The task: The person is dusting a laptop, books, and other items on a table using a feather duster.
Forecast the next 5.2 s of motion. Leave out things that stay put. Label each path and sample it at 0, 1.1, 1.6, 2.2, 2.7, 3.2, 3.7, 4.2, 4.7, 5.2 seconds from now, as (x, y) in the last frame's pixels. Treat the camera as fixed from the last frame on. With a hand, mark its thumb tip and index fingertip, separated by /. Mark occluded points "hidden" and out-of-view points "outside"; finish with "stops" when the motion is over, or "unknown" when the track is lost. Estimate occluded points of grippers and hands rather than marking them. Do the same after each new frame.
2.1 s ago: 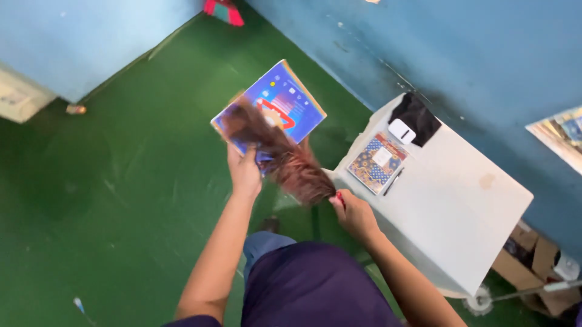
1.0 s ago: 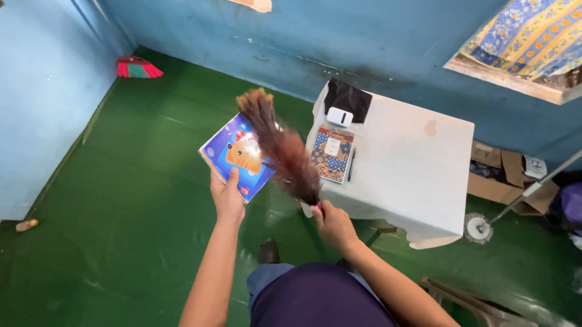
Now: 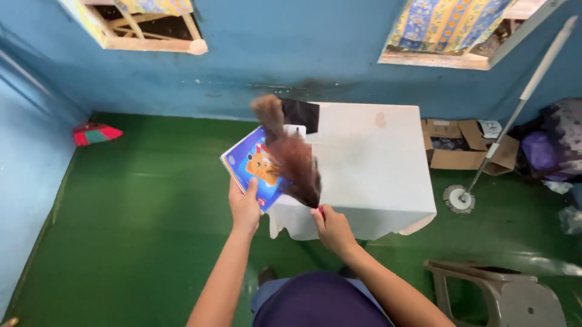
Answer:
brown feather duster: (292, 160) (446, 150) (322, 161) (290, 157) (250, 171) (213, 188) (208, 198) (220, 196) (211, 199) (202, 134)
blue notebook with bear cover: (259, 167) (362, 191) (307, 133) (249, 160) (199, 184) (162, 213) (158, 203) (173, 185) (184, 186) (234, 227)
left hand: (254, 177)/(248, 164) (320, 203)/(326, 188) (291, 160)/(276, 139) (252, 177)/(239, 159) (216, 197)/(196, 184) (186, 223)/(164, 215) (184, 219)/(161, 212) (195, 208)/(176, 198) (202, 210)/(185, 199) (231, 228)/(232, 209)
right hand: (313, 211)/(319, 215) (389, 189)/(388, 186) (359, 214)/(362, 211) (322, 209)/(327, 207) (293, 214)/(299, 213) (268, 219)/(273, 217) (266, 221)/(270, 218) (276, 218)/(284, 215) (267, 213)/(271, 208) (260, 201)/(260, 177)

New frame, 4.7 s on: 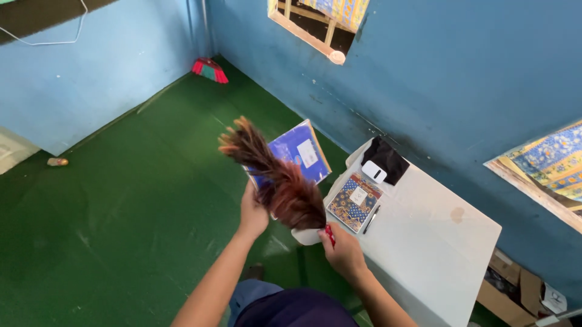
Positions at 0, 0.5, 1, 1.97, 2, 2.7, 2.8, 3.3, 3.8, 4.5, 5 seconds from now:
brown feather duster: (286, 186) (320, 134) (367, 147) (457, 259) (468, 259) outside outside outside (417, 254) (374, 232) (397, 197)
blue notebook with bear cover: (287, 163) (306, 223) (306, 239) (330, 239) (332, 241) (456, 282) (469, 286) (467, 282) (455, 297) stops
left hand: (273, 190)/(267, 172) (286, 220)/(298, 206) (294, 232)/(295, 220) (324, 241)/(320, 234) (327, 244)/(323, 235) (442, 282)/(440, 266) (457, 285)/(457, 269) (447, 281)/(442, 256) (349, 285)/(350, 269) (321, 249)/(326, 238) (320, 236)/(323, 227)
right hand: (322, 230)/(326, 229) (327, 216)/(339, 198) (329, 228)/(336, 213) (432, 314)/(442, 306) (442, 314)/(452, 307) outside outside outside (417, 306)/(414, 300) (368, 273)/(365, 276) (387, 230)/(384, 235)

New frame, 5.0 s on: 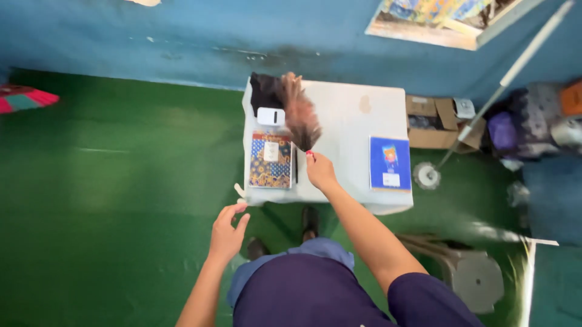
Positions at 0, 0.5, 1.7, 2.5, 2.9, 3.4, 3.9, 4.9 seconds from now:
brown feather duster: (299, 114) (302, 119) (295, 103) (356, 182) (414, 188) (358, 143) (378, 121) (379, 117)
left hand: (248, 214)/(245, 203) (261, 161)/(258, 149) (270, 191)/(270, 174) (292, 219)/(297, 202) (328, 216)/(335, 200) (325, 205)/(329, 187) (333, 191)/(333, 175) (288, 214)/(283, 198)
right hand: (308, 153)/(309, 158) (332, 151)/(330, 151) (319, 135)/(319, 136) (366, 221)/(364, 224) (406, 222)/(398, 227) (378, 173)/(374, 174) (388, 158)/(383, 163) (367, 157)/(375, 143)

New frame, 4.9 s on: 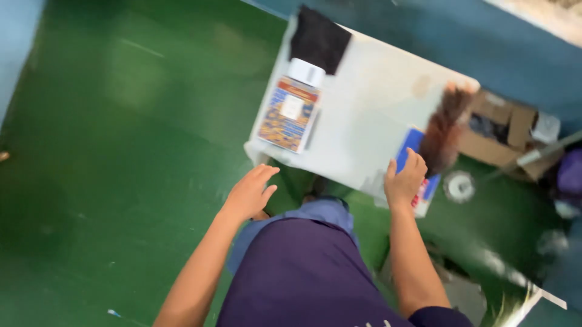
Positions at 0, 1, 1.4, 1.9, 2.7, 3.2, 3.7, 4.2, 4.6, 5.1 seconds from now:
left hand: (274, 188)/(277, 170) outside outside outside outside outside outside outside outside outside
right hand: (392, 163)/(410, 151) outside outside outside outside outside outside outside outside outside

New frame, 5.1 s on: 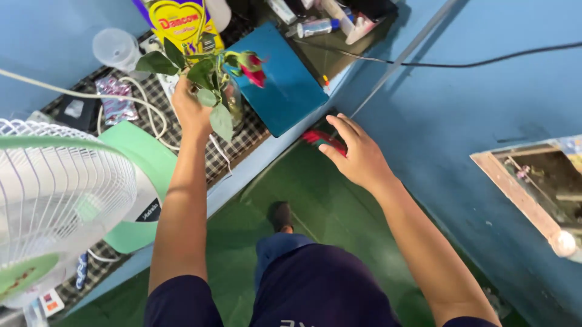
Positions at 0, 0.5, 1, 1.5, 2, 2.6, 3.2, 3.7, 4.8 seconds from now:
glass vase with red rose: (218, 93) (332, 95) (467, 304) outside outside outside outside outside outside
left hand: (230, 89)/(204, 68) (362, 100)/(345, 66) (511, 314)/(515, 310) outside outside outside outside outside outside
right hand: (323, 147)/(331, 117) (384, 173)/(411, 143) (470, 326)/outside outside outside outside outside outside outside

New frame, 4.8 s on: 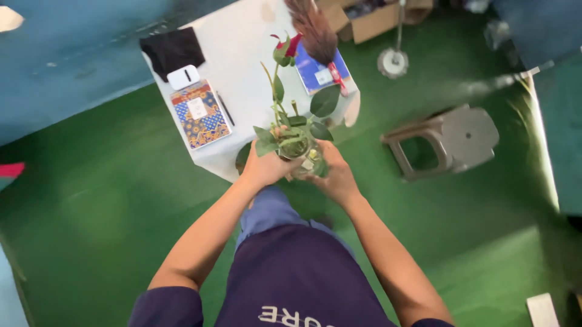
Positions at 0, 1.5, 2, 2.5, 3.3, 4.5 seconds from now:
brown feather duster: (315, 32) (315, 32) (311, 36) (275, 100) (253, 26) (298, 63)
glass vase with red rose: (300, 153) (209, 11) (213, 37) stops
left hand: (304, 157)/(298, 134) outside (219, 78)/(206, 62) (249, 150)/(243, 139) (178, 8)/outside (177, 37)/(154, 23)
right hand: (304, 177)/(317, 139) (295, 85)/(302, 67) (320, 84)/(325, 73) (309, 116)/(312, 117) (299, 46)/(304, 42) (322, 85)/(326, 86)

